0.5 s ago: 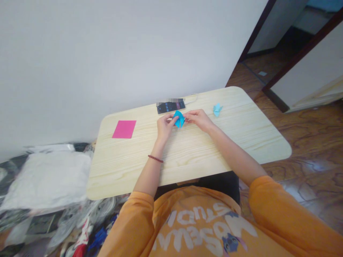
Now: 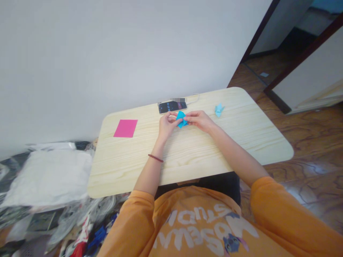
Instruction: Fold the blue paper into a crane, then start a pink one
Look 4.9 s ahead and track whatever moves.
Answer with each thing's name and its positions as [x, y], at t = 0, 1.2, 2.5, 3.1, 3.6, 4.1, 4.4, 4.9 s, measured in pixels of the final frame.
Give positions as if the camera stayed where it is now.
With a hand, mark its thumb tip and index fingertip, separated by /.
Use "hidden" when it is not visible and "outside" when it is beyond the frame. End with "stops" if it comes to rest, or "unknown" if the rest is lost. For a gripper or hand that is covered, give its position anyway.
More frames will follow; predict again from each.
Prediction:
bright blue folded paper: [181, 119] [181, 120] [183, 124] [184, 126] [184, 126] [182, 123] [179, 120] [178, 119]
left hand: [184, 119]/[178, 116] [184, 120]/[175, 117] [185, 126]/[176, 120] [185, 127]/[177, 120] [185, 128]/[178, 121] [184, 125]/[175, 121] [182, 123]/[173, 120] [180, 120]/[170, 118]

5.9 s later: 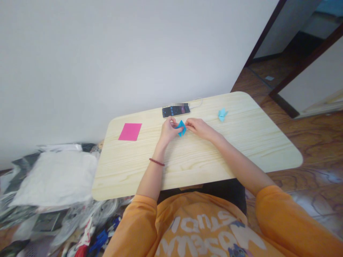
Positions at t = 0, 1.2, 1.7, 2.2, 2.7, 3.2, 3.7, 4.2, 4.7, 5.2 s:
bright blue folded paper: [182, 128] [182, 129] [183, 132] [185, 130] [180, 121] [187, 126] [184, 122] [187, 123] [187, 120] [189, 123]
left hand: [185, 128]/[175, 123] [185, 131]/[176, 123] [187, 135]/[180, 126] [187, 132]/[180, 125] [182, 119]/[176, 116] [185, 125]/[181, 118] [183, 120]/[181, 121] [184, 122]/[182, 120] [184, 120]/[183, 113] [186, 120]/[183, 119]
right hand: [186, 127]/[188, 129] [186, 127]/[187, 129] [185, 126]/[186, 127] [189, 117]/[189, 119] [183, 122]/[187, 119] [188, 121]/[183, 121] [185, 123]/[186, 115] [186, 119]/[189, 118] [188, 117]/[192, 113] [190, 118]/[190, 113]

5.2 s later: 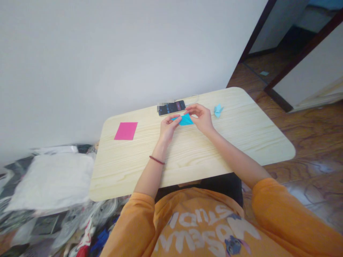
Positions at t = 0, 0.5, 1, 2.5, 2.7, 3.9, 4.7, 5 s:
bright blue folded paper: [185, 120] [184, 123] [184, 123] [182, 120] [178, 116] stops
right hand: [186, 115]/[186, 110] [187, 119]/[183, 114] [182, 119]/[185, 116] [183, 116]/[186, 116] [184, 113]/[185, 113] [182, 119]/[184, 116] stops

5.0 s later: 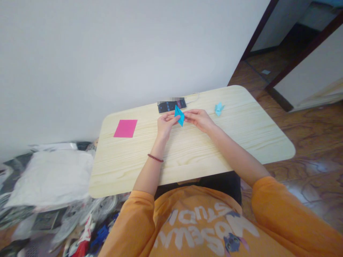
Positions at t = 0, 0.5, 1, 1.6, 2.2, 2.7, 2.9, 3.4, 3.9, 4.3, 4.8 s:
bright blue folded paper: [180, 116] [180, 116] [180, 117] [180, 116] [183, 120] [184, 121] [183, 120] [185, 123] stops
left hand: [181, 116]/[177, 114] [182, 116]/[177, 114] [182, 117]/[178, 115] [182, 117]/[178, 115] [185, 120]/[181, 117] [185, 119]/[180, 118] [186, 120]/[179, 120] [188, 124]/[179, 121] stops

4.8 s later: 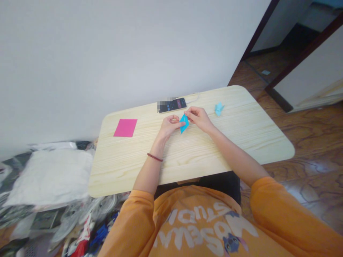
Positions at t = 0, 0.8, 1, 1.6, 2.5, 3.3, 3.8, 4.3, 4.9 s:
bright blue folded paper: [184, 124] [181, 119] [179, 118] [177, 115] [175, 114] [173, 113] [170, 112] [176, 115] [178, 115]
left hand: [187, 123]/[178, 121] [185, 119]/[175, 119] [183, 117]/[172, 118] [180, 114]/[170, 118] [177, 113]/[168, 118] [174, 112]/[166, 119] [172, 111]/[164, 118] [178, 114]/[170, 116] [181, 114]/[167, 115]
right hand: [182, 112]/[187, 117] [182, 115]/[188, 120] [180, 115]/[184, 119] [177, 120]/[182, 124] [179, 122]/[181, 124] [178, 123]/[179, 124] [177, 119]/[179, 121] [179, 117]/[183, 119] [182, 114]/[184, 116]

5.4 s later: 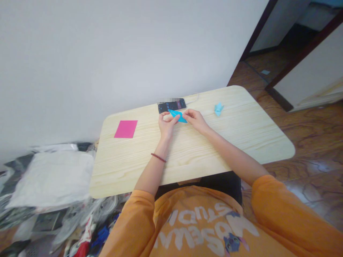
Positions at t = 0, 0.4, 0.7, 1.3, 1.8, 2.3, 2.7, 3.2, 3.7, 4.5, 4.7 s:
bright blue folded paper: [178, 116] [175, 116] [173, 115] [175, 117] [180, 119] [180, 121] [180, 121] [179, 123] [182, 122] stops
left hand: [180, 114]/[168, 114] [177, 114]/[164, 116] [175, 113]/[164, 116] [177, 113]/[174, 112] [182, 115]/[178, 115] [181, 115]/[178, 114] [182, 116]/[179, 115] [183, 116]/[179, 116] [184, 116]/[179, 116] [188, 120]/[183, 117] [188, 120]/[184, 119]
right hand: [180, 115]/[184, 118] [180, 119]/[184, 120] [180, 118]/[183, 117] [182, 116]/[184, 112] [184, 112]/[185, 109] [183, 113]/[184, 112] [183, 113]/[184, 113] [182, 114]/[183, 115] [184, 110]/[188, 115] stops

